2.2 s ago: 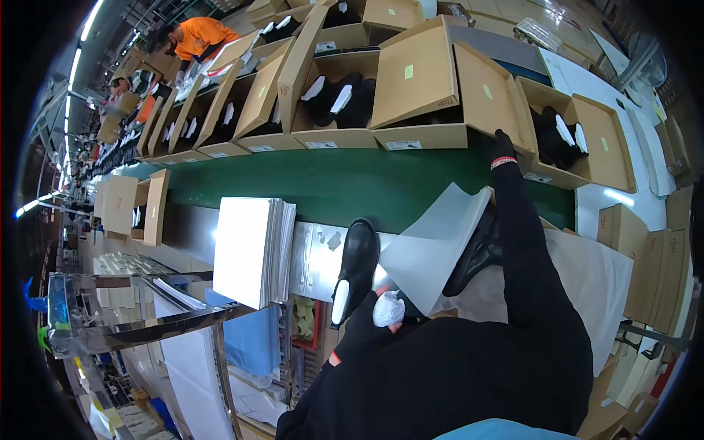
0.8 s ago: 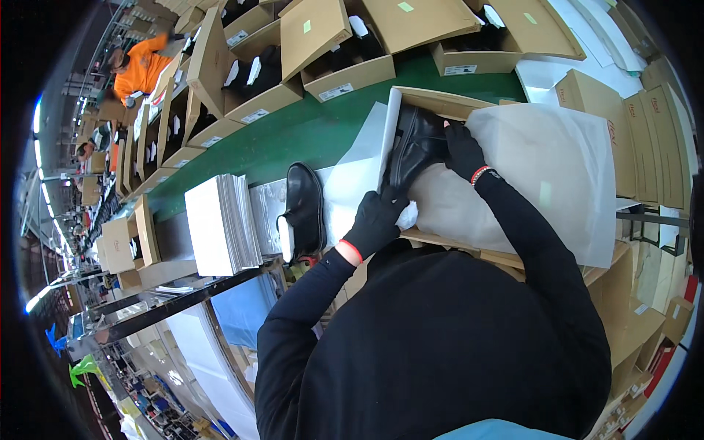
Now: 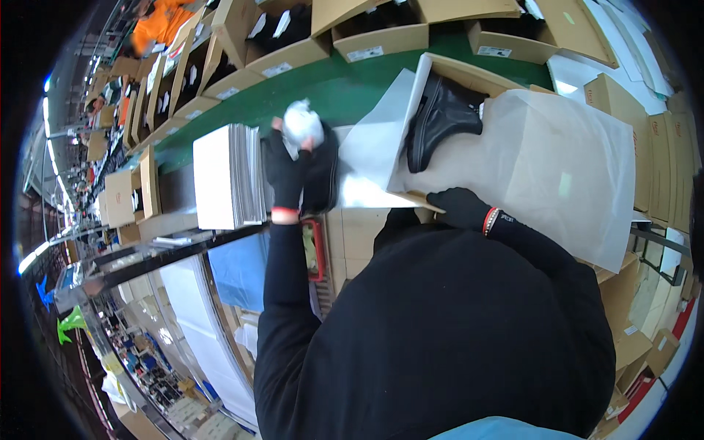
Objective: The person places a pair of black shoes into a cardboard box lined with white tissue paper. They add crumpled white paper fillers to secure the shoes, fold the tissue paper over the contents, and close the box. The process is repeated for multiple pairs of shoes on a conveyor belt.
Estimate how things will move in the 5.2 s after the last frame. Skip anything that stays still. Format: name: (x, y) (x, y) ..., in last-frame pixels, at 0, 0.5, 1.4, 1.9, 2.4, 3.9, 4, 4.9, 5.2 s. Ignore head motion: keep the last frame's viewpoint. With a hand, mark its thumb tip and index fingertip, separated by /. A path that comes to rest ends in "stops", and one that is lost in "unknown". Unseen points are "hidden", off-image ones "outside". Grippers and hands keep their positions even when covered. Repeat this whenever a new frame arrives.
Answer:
cardboard shoe box: (479, 148) (463, 144) (489, 154) (489, 154) (487, 148) (471, 147) stops
white tissue paper: (523, 170) (523, 170) (505, 165) (524, 160) stops
white card sheet: hidden hidden hidden hidden hidden (186, 108) (199, 100) (462, 141) (462, 141)
left hand: (315, 140)/(283, 122) (342, 161)/(350, 159) (429, 183)/(428, 163) (445, 226)/(439, 183) (392, 184)/(393, 184) (168, 141)/(174, 134) (178, 133)/(182, 124) (420, 151)/(407, 105) (320, 185)/(306, 156)
right hand: (435, 216)/(430, 192) (458, 174)/(443, 162) (476, 137)/(476, 133) (409, 191)/(388, 136) (518, 173)/(528, 151) (492, 195)/(504, 175) (500, 194)/(512, 174) (534, 197)/(561, 177) (548, 198)/(574, 183)

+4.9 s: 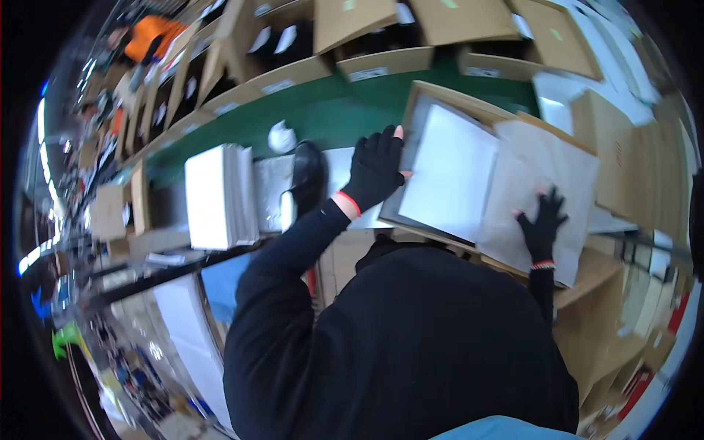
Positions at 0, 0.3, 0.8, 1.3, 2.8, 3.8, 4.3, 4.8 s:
cardboard shoe box: (456, 170) (452, 170) (463, 169) (461, 168) (468, 172) (478, 163) (615, 156) (634, 159)
black ankle boot: (306, 181) (304, 188) (440, 175) (477, 191) hidden hidden hidden hidden
white tissue paper: (517, 192) (517, 192) (517, 192) (525, 182) (451, 172) hidden hidden hidden
left hand: (406, 175)/(393, 130) (309, 209)/(294, 181) (428, 189)/(425, 153) (467, 201)/(465, 172) (384, 186)/(379, 173) (418, 211)/(422, 178) (535, 205)/(531, 170) (393, 194)/(387, 183)
right hand: (518, 212)/(544, 190) (532, 212)/(557, 195) (556, 222)/(575, 220) (561, 211)/(562, 210) (579, 240)/(586, 244) (525, 203)/(523, 188) (605, 178)/(634, 166) (615, 148)/(635, 156)

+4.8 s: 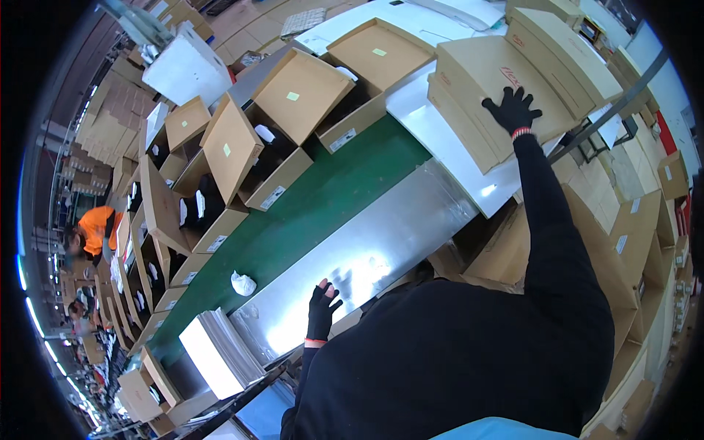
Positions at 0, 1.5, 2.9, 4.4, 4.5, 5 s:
cardboard shoe box: (500, 93) (480, 132) stops
cardboard shoe box: (275, 167) (275, 167) (326, 230) (311, 247) (305, 246) (287, 252)
black ankle boot: hidden hidden (297, 244) (238, 340) (245, 342) (245, 342)
black ankle boot: hidden hidden (325, 237) (259, 327) stops
left hand: (331, 290)/(326, 283) (313, 231)/(297, 212) (327, 250)/(293, 233) (245, 353)/(236, 351) (236, 370)/(237, 368) outside
right hand: (480, 103)/(504, 87) (443, 219)/(434, 219) (344, 299)/(334, 295) (348, 293)/(331, 284) (337, 283)/(320, 274) (317, 253)/(304, 242)

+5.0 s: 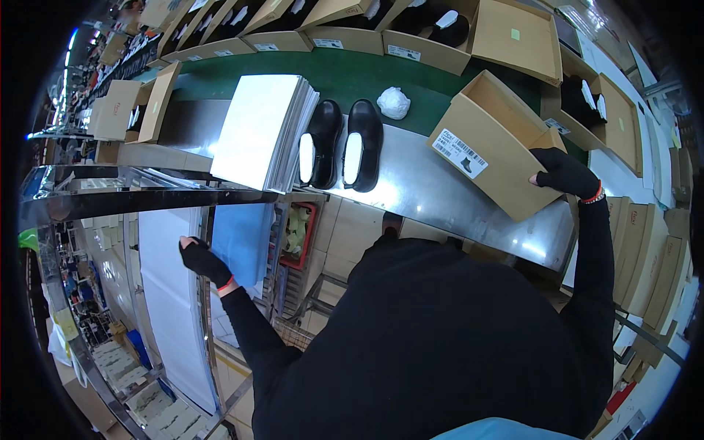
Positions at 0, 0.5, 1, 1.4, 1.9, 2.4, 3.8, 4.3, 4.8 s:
cardboard shoe box: (497, 143) (495, 180) (492, 177) (516, 215) (516, 215) (516, 215) (516, 215) (516, 215) (509, 212)
white tissue paper: hidden (177, 285) (176, 285) (191, 268) (405, 155) (521, 136) (502, 173) (488, 188) (490, 192)
left hand: (183, 236)/(197, 245) (181, 224)/(181, 230) (174, 269)/(166, 267) (207, 221)/(218, 204) (485, 198)/(492, 188) (437, 112)/(424, 66) (414, 102)/(405, 86) (434, 200)/(416, 178) (452, 208)/(452, 186)
right hand: (536, 181)/(524, 159) (475, 249)/(474, 229) (475, 244)/(471, 234) (480, 179)/(458, 185) (580, 178)/(586, 168) (599, 249)/(606, 236) (620, 292)/(627, 291) (553, 228)/(571, 212) (494, 111)/(504, 105)

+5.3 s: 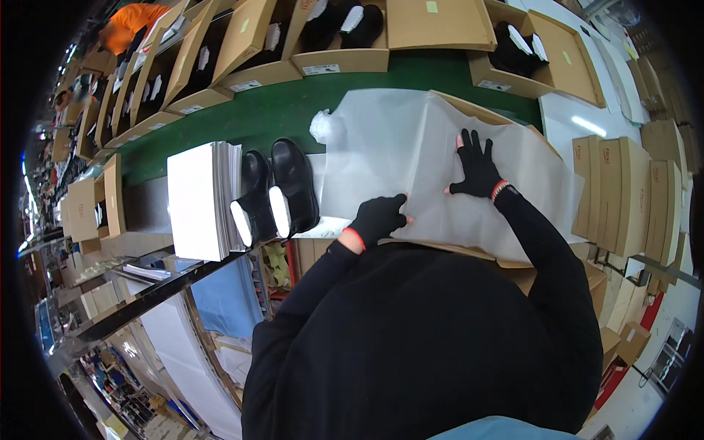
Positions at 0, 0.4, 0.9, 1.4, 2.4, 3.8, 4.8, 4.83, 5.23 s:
crumpled white paper ball: (324, 128) (324, 128) (324, 128) (324, 128) (324, 128) (391, 140) (424, 228) (424, 228) hidden
black ankle boot: (253, 198) (253, 198) (253, 198) (255, 200) (474, 184) (448, 158) (448, 158) (448, 158) hidden
white tissue paper: (451, 176) (456, 183) (456, 172) (457, 179) (457, 179) (457, 179) (456, 190) (459, 191) (495, 172)
left hand: (411, 221)/(404, 198) (416, 223)/(406, 199) (348, 219)/(342, 204) (262, 233)/(248, 237) (417, 217)/(405, 190) (386, 160)/(386, 128) (348, 204)/(336, 197) (354, 202)/(344, 194) (490, 259)/(502, 232)
right hand: (449, 190)/(461, 135) (456, 206)/(459, 161) (453, 209)/(457, 167) (447, 234)/(456, 178) (493, 177)/(473, 173) (465, 228)/(475, 202) (477, 189)/(486, 152) (484, 190)/(493, 154) (420, 234)/(403, 196)

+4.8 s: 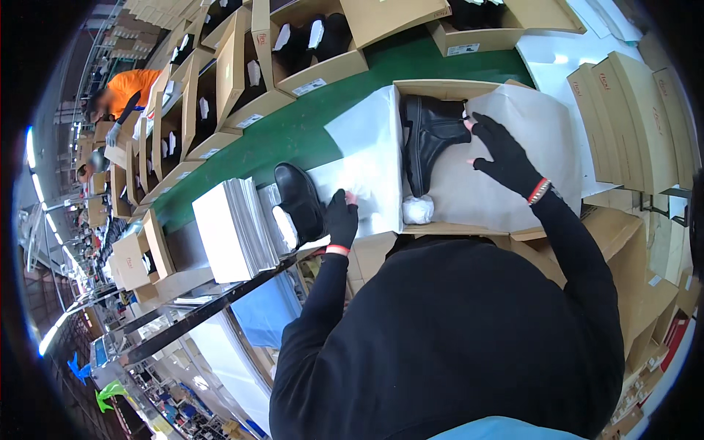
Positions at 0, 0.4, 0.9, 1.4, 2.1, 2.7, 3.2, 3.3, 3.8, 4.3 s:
cardboard shoe box: (462, 158) (462, 158) (458, 155) (463, 154) (463, 154) (463, 154) (463, 154) (463, 154) (441, 150) (445, 149)
black ankle boot: (298, 203) (298, 203) (298, 203) (298, 203) (298, 203) (298, 203) (298, 203) (301, 199) (367, 176) (457, 168)
white tissue paper: (468, 165) (492, 136) (487, 157) (507, 153) (507, 153) (507, 153) (507, 153) (507, 153) (500, 141) (497, 145)
white card sheet: hidden hidden hidden (223, 232) (259, 179) (489, 155) (438, 171) stops
left hand: (359, 201)/(348, 196) (496, 228)/(502, 196) (382, 207)/(380, 198) (215, 238)/(202, 246) (269, 188)/(247, 173) (428, 153)/(408, 129) (371, 167)/(347, 134) (331, 191)/(307, 165) (358, 181)/(346, 148) (442, 178)/(438, 148)
right hand: (471, 157)/(465, 117) (406, 216)/(377, 184) (494, 177)/(473, 125) (415, 193)/(398, 159) (514, 183)/(522, 148) (536, 199)/(555, 172) (542, 180)/(556, 177) (545, 180)/(556, 175) (518, 171)/(532, 165) (542, 168)/(557, 159)

